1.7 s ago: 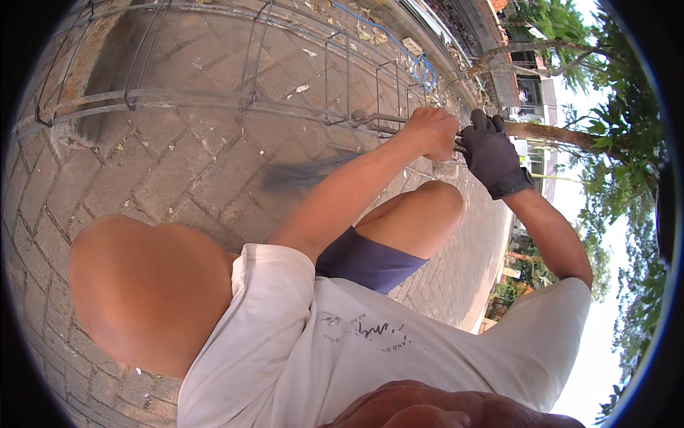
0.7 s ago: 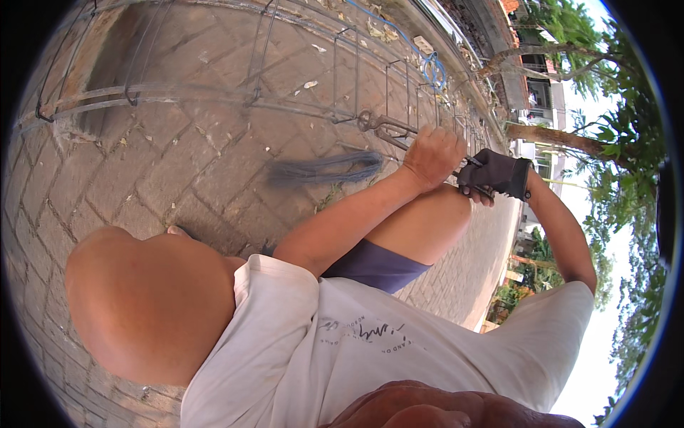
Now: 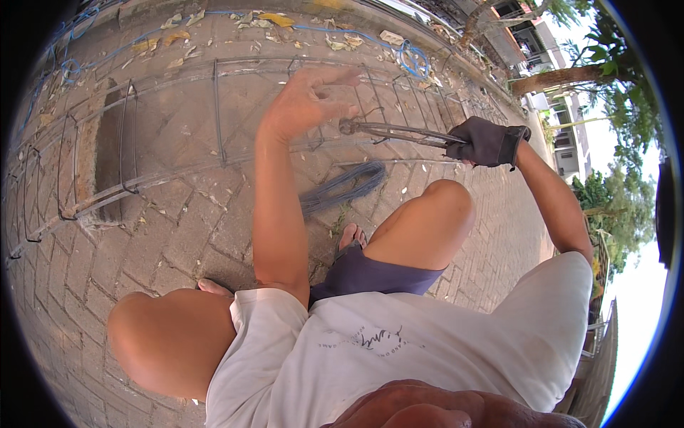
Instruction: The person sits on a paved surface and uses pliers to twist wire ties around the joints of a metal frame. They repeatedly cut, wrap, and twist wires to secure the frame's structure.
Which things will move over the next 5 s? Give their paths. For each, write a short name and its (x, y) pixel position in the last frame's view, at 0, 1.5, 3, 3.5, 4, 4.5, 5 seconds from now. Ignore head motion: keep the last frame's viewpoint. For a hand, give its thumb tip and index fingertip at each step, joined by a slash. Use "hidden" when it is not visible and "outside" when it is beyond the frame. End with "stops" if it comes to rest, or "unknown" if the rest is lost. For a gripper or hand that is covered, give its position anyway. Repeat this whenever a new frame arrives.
long metal pliers: (402, 133) hidden hidden (402, 98) stops
thin tie wire: hidden (392, 81) (360, 39) (284, 63) (283, 65) (283, 75) (300, 67)
left hand: (356, 107)/(360, 76) (398, 80)/(387, 74) (324, 28)/(312, 23) (271, 55)/(255, 63) (273, 57)/(255, 64) (269, 62)/(256, 67) (282, 42)/(270, 43)
right hand: (450, 151)/(462, 158) (398, 81)/(396, 86) (388, 61)/(394, 63) (298, 83)/(296, 84) (297, 85)/(297, 92) (297, 99)/(299, 101) (324, 90)/(325, 92)

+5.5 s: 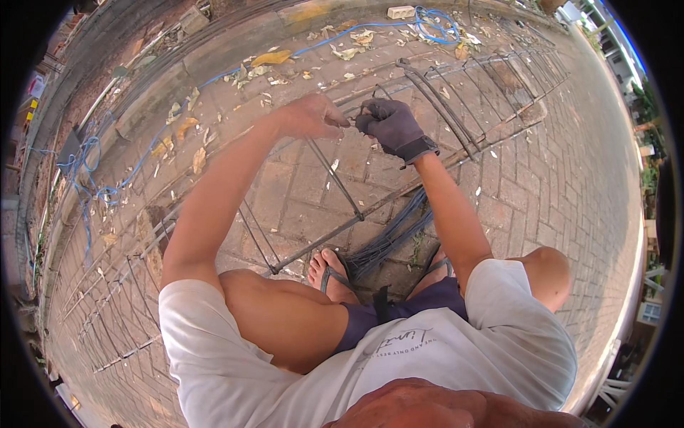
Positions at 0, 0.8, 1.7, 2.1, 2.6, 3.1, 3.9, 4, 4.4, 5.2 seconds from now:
thin tie wire: (351, 121) (333, 108) (293, 128) (303, 116) (306, 122) (304, 122) (309, 131) (308, 129) (304, 127) (303, 120)
left hand: (337, 136)/(342, 126) (312, 90)/(307, 86) (280, 126)/(269, 131) (303, 108)/(302, 108) (307, 121)/(310, 121) (307, 123)/(303, 124) (320, 153)/(322, 143) (309, 145)/(313, 145) (309, 136)/(305, 138) (301, 129)/(303, 109)
right hand: (362, 122)/(362, 120) (358, 126)/(362, 129) (313, 133)/(314, 127) (307, 119)/(313, 128) (312, 120)/(316, 129) (310, 121)/(316, 125) (306, 117)/(306, 115) stops

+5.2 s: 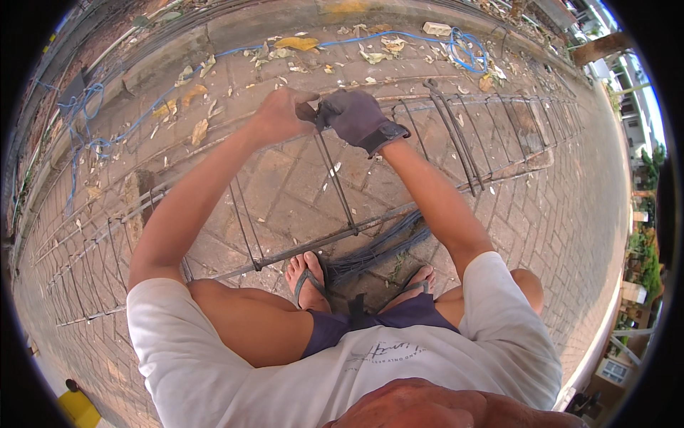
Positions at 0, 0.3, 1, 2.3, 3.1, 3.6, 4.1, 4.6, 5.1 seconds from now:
long metal pliers: (456, 132) (456, 132) (456, 132) (456, 132) (456, 132) (453, 128) (461, 104) (407, 89) (373, 92)
left hand: (314, 126)/(320, 106) (312, 106)/(308, 99) (326, 127)/(309, 78) (309, 116)/(334, 77) (324, 141)/(307, 119) (307, 128)/(311, 117) (302, 102)/(308, 96) (302, 120)/(309, 114) (311, 98)/(314, 102)
right hand: (326, 116)/(325, 114) (318, 108)/(323, 115) (317, 104)/(320, 105) (324, 136)/(323, 129) (453, 165)/(468, 143) (453, 162)/(465, 148) (477, 136)/(476, 136) (470, 91)/(436, 60) (439, 70)/(394, 49)

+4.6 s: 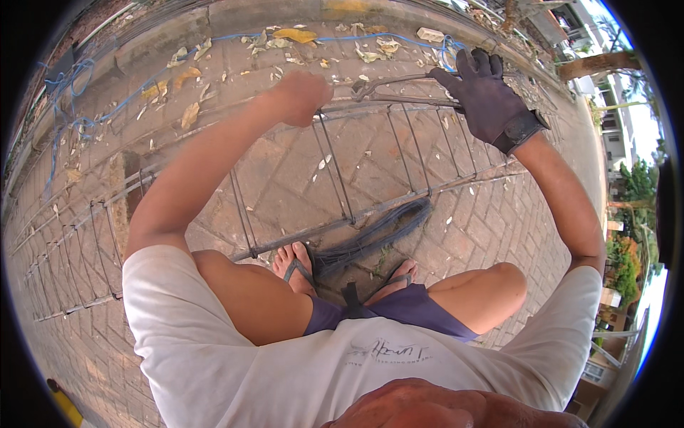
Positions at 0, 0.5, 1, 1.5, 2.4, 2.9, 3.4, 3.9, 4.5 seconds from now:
long metal pliers: (411, 90) (378, 89) (362, 83) (364, 85) (381, 117) (398, 88) (387, 87) (385, 119) (394, 79)
left hand: (303, 109)/(309, 105) (313, 89)/(316, 93) (321, 91)/(323, 80) (322, 90)/(327, 78) (414, 132)/(412, 109) (401, 107)/(413, 91) (375, 37)/(380, 14) (416, 126)/(412, 97) (418, 91)/(429, 69)
right hand: (468, 97)/(440, 66) (444, 76)/(404, 52) (434, 67)/(409, 56) (428, 73)/(402, 56) (423, 149)/(441, 148) (423, 71)/(442, 46) (429, 81)/(441, 70) (432, 121)/(467, 137) (433, 55)/(432, 31)

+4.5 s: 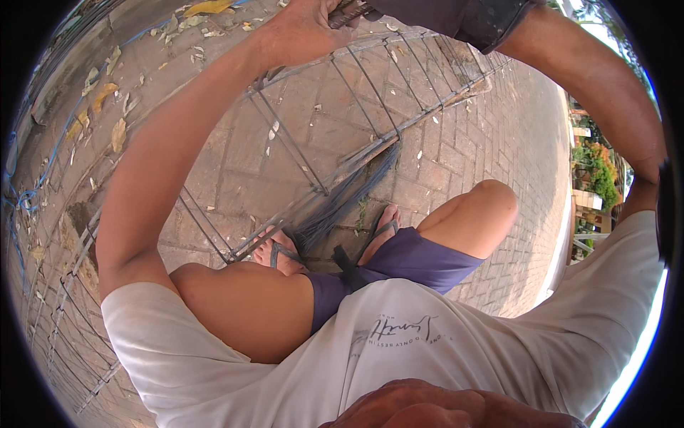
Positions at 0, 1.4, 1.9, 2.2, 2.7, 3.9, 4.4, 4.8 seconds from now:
long metal pliers: (337, 21) (321, 50) (330, 47) (362, 71) (466, 49) (496, 110) stops
left hand: (370, 30)/(378, 3) (384, 35)/(360, 23) (385, 51)/(375, 32) (402, 29)/outside (366, 225)/(374, 181) (364, 209)/(375, 176) (360, 212)/(370, 178) (354, 210)/(359, 177)
right hand: outside outside (391, 6)/outside (414, 93)/(410, 98) (461, 77)/(462, 57) (436, 162)/(431, 164) (425, 161)/(421, 164) (431, 156)/(426, 160)

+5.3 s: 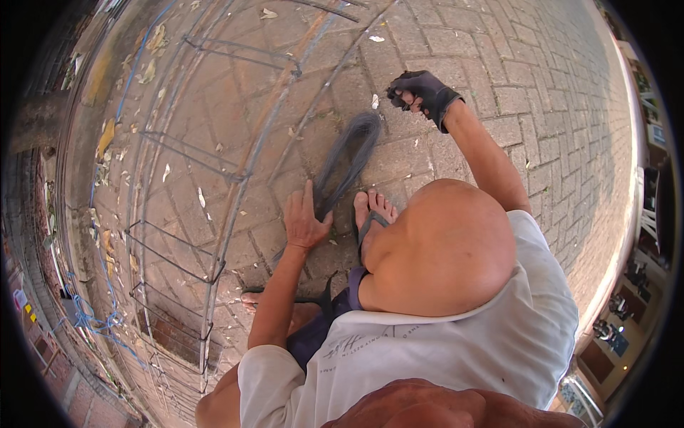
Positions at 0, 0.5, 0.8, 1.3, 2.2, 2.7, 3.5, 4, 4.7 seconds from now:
thin tie wire: hidden hidden hidden (371, 110) (514, 14) hidden hidden (34, 164) hidden
left hand: (328, 213)/(308, 180) (327, 212)/(308, 178) (328, 212)/(309, 178) (329, 211)/(310, 179) (347, 204)/(342, 167) unknown
right hand: (395, 83)/(399, 90) (516, 4)/(511, 2) (369, 110)/(374, 110) (372, 103)/(380, 104) outside unknown

